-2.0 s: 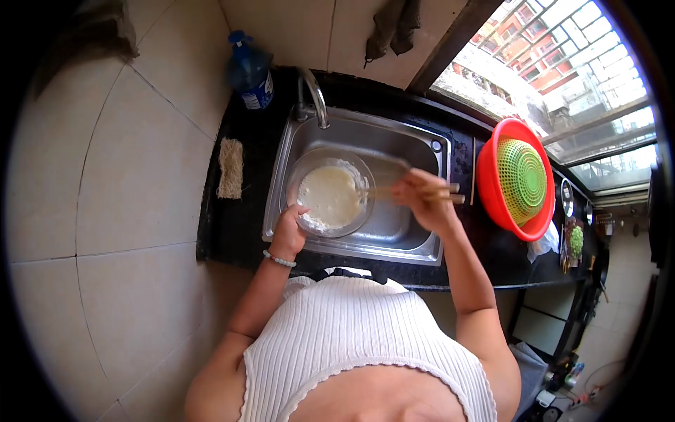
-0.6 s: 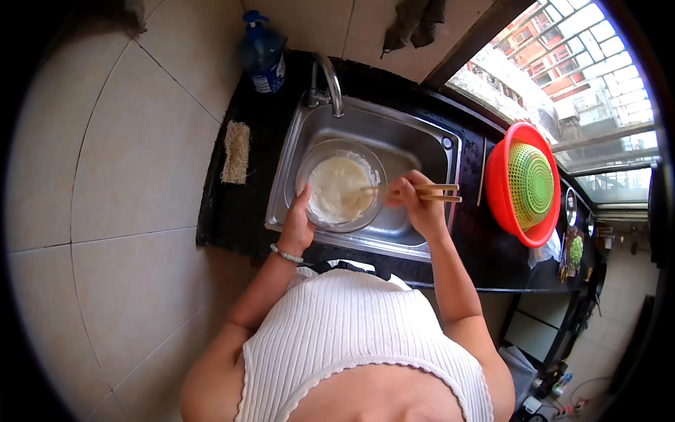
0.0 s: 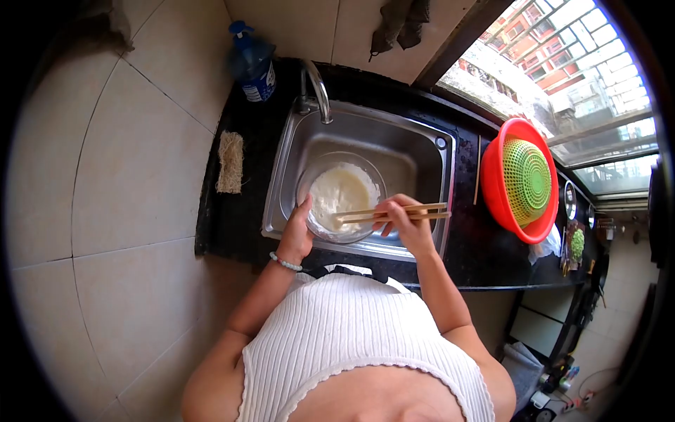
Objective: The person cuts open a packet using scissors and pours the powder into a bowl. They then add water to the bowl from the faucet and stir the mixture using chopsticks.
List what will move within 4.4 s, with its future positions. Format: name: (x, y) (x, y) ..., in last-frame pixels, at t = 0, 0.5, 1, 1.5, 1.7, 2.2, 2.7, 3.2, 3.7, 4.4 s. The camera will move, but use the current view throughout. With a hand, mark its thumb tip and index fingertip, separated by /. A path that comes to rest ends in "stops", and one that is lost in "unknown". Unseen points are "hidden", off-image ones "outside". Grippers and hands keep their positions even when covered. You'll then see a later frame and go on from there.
clear glass bowl of batter: (342, 196) (347, 205) (349, 207) (351, 205) (352, 207) (354, 207) (357, 211) (356, 210) (347, 201) (342, 196)
pair of wooden chopsticks: (392, 214) (410, 210) (399, 213) (395, 214) (397, 213) (401, 211) (410, 191) (421, 168) (413, 222) (379, 259)
left hand: (307, 194)/(321, 188) (313, 199)/(328, 194) (318, 200)/(333, 196) (319, 199)/(333, 195) (320, 200)/(336, 196) (320, 200)/(336, 195) (325, 199)/(340, 195) (322, 198)/(335, 192) (311, 198)/(325, 191) (308, 197)/(320, 189)
right hand: (390, 203)/(379, 207) (408, 202)/(397, 204) (389, 201)/(380, 205) (382, 209)/(378, 215) (391, 202)/(383, 207) (389, 203)/(383, 210) (403, 178)/(400, 188) (415, 157)/(410, 164) (404, 221)/(403, 217) (367, 253)/(366, 250)

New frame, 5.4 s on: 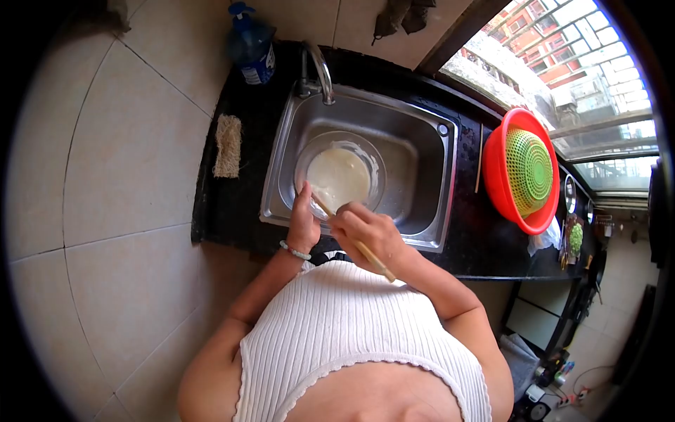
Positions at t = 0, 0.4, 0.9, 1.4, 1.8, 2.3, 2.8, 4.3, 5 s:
clear glass bowl of batter: (340, 177) (342, 187) (358, 198) (395, 223) (445, 243) (470, 257) (481, 262) (481, 251) (484, 252)
pair of wooden chopsticks: (353, 236) (406, 189) (424, 201) (447, 247) (494, 261) (512, 273) (516, 275) (516, 267) (526, 234)
left hand: (303, 181)/(320, 175) (307, 185)/(323, 177) (326, 189)/(337, 185) (371, 209)/(377, 200) (430, 229)/(434, 220) (462, 245)/(460, 235) (474, 252)/(472, 244) (468, 247)/(464, 242) (470, 251)/(466, 241)
right hand: (338, 231)/(337, 228) (395, 180)/(390, 184) (418, 192)/(410, 196) (442, 236)/(433, 237) (494, 251)/(488, 252) (512, 263)/(506, 264) (515, 268)/(509, 269) (516, 258)/(511, 258) (526, 228)/(520, 232)

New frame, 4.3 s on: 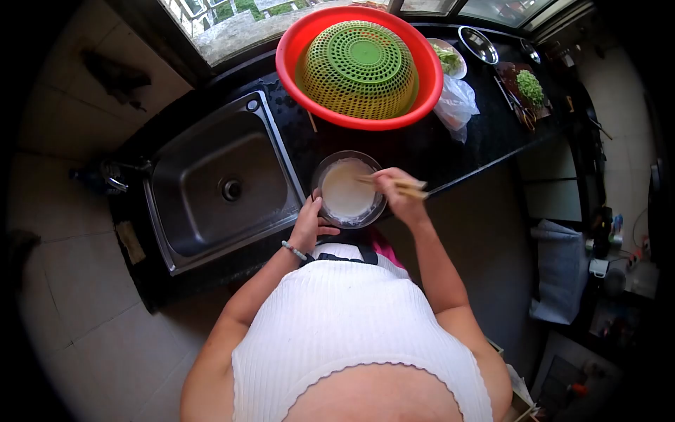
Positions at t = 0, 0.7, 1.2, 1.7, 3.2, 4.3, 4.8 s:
pair of wooden chopsticks: (391, 185) (370, 139) (403, 183) (375, 202) (381, 208) (394, 191) (392, 191)
left hand: (318, 199)/(323, 193) (319, 202)/(322, 191) (321, 205)/(324, 193) (322, 196)/(325, 176) (321, 216)/(319, 193) (327, 213)/(326, 190) (328, 214)/(326, 191)
right hand: (380, 176)/(375, 179) (362, 133)/(360, 142) (397, 173)/(393, 179) (363, 196)/(359, 196) (371, 200)/(365, 204) (389, 180)/(384, 187) (389, 179)/(383, 185)

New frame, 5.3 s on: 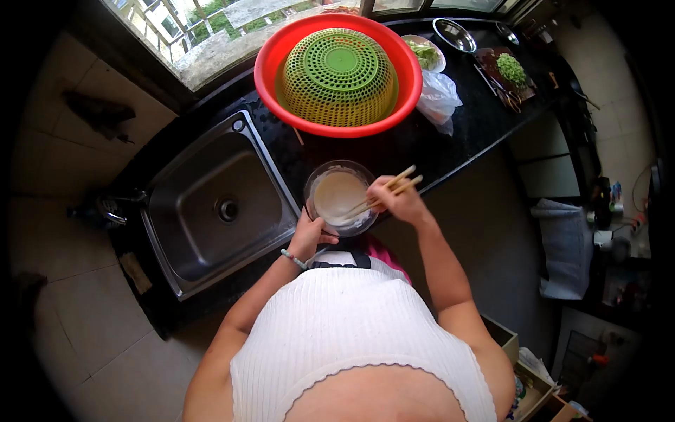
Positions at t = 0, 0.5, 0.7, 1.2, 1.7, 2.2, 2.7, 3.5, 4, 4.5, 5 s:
pair of wooden chopsticks: (382, 196) (379, 205) (389, 217) (394, 228) (404, 216) (401, 193) (391, 175) (404, 204) (403, 179) (398, 187) (389, 158)
left hand: (325, 223)/(320, 200) (326, 222)/(321, 199) (327, 223)/(323, 199) (325, 222)/(320, 197) (320, 216)/(313, 194) (313, 211)/(315, 187) (321, 196)/(333, 181) (316, 222)/(311, 193) (319, 201)/(331, 177) (315, 186)/(319, 166) (318, 213)/(323, 187)
right hand: (373, 187)/(369, 194) (371, 198)/(367, 204) (375, 212)/(372, 213) (387, 224)/(384, 225) (397, 215)/(392, 215) (392, 194)/(391, 194) (381, 178)/(379, 179) (397, 206)/(394, 205) (394, 184)/(392, 184) (388, 184)/(386, 188) (380, 150)/(379, 157)

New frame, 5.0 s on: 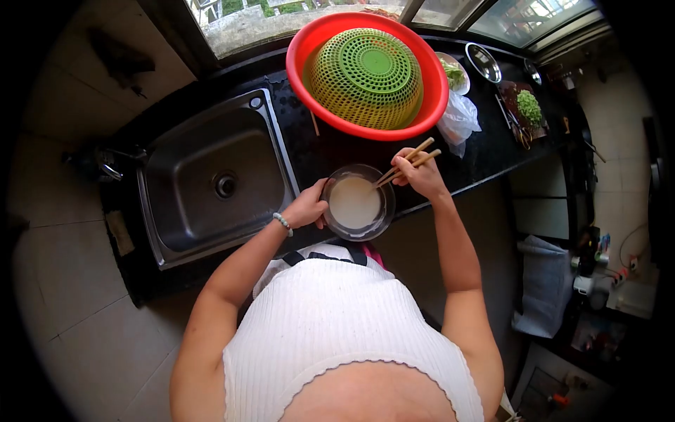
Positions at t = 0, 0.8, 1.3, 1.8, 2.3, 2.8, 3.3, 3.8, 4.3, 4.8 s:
clear glass bowl of batter: (356, 203) (359, 200) (359, 203) (350, 215) (330, 219) (327, 227) (378, 238) (466, 252) (502, 263) (523, 228)
pair of wooden chopsticks: (404, 167) (410, 191) (414, 204) (412, 215) (386, 237) (369, 269) (423, 273) (484, 278) (501, 290) (526, 254)
left hand: (323, 206)/(331, 182) (336, 215)/(336, 188) (332, 219)/(334, 191) (320, 225)/(326, 198) (299, 235)/(304, 196) (293, 237)/(307, 200) (334, 243)/(348, 203) (423, 254)/(429, 220) (466, 263)/(466, 235) (492, 228)/(492, 207)
right hand: (398, 157)/(395, 164) (400, 181)/(395, 183) (408, 193)/(401, 195) (405, 203)/(397, 206) (390, 229)/(378, 226) (369, 259)/(358, 257) (423, 262)/(411, 259) (486, 269)/(476, 266) (507, 284)/(497, 281) (531, 252)/(523, 247)

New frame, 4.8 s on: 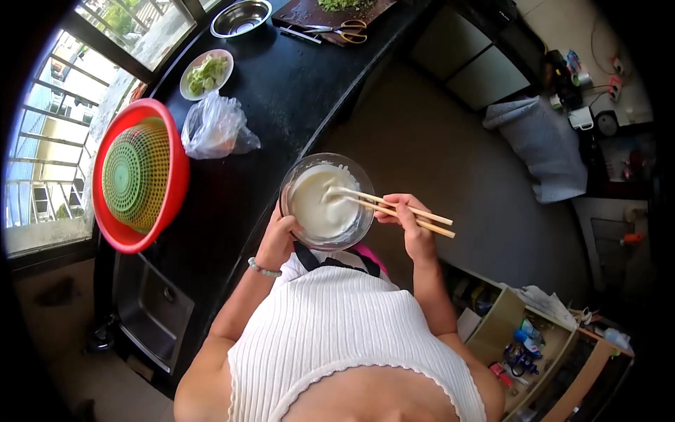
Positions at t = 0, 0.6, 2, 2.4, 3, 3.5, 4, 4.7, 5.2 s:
clear glass bowl of batter: (327, 202) (313, 102) (319, 42) (310, 53) (298, 58) (294, 57) (291, 62) stops
pair of wooden chopsticks: (395, 209) (385, 107) (340, 19) (332, 18) (330, 36) (324, 26) (323, 28) (320, 39) (324, 37)
left hand: (299, 224)/(301, 185) (289, 134)/(288, 111) (315, 76)/(295, 70) (307, 87)/(287, 82) (299, 89)/(279, 85) (292, 84)/(275, 85) (287, 89)/(278, 89) (286, 90)/(279, 93) (282, 102)/(276, 102)
right hand: (403, 200)/(387, 201) (376, 100)/(363, 108) (329, 20)/(329, 28) (322, 19)/(322, 27) (323, 34)/(321, 42) (318, 27)/(314, 34) (314, 27)/(312, 34) (312, 38)/(311, 47) (317, 32)/(316, 40)

